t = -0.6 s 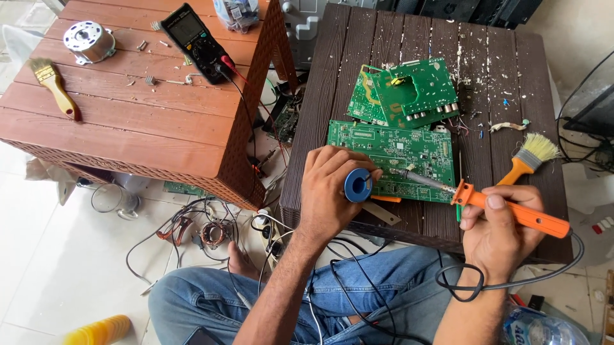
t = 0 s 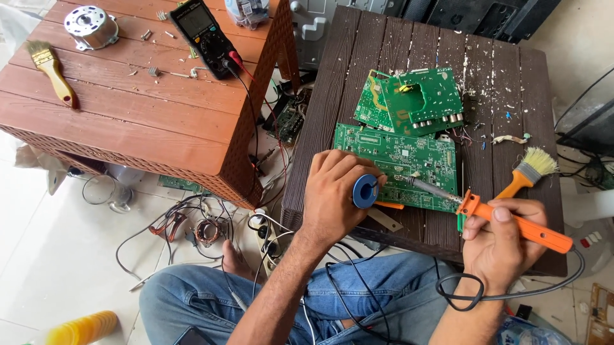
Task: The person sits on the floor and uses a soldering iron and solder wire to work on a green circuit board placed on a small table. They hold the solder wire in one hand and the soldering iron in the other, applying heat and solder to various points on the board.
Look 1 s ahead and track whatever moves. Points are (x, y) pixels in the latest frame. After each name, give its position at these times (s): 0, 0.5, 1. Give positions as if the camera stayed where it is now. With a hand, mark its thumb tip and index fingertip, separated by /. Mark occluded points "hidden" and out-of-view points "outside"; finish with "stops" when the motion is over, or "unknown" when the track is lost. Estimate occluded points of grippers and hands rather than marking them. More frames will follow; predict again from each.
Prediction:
blue spool of solder wire: (366, 191) (367, 187) (378, 182)
left hand: (387, 179)/(378, 174) (393, 174)/(384, 170) (402, 167)/(394, 167)
right hand: (500, 212)/(499, 209) (491, 214)/(491, 211) (484, 214)/(484, 210)

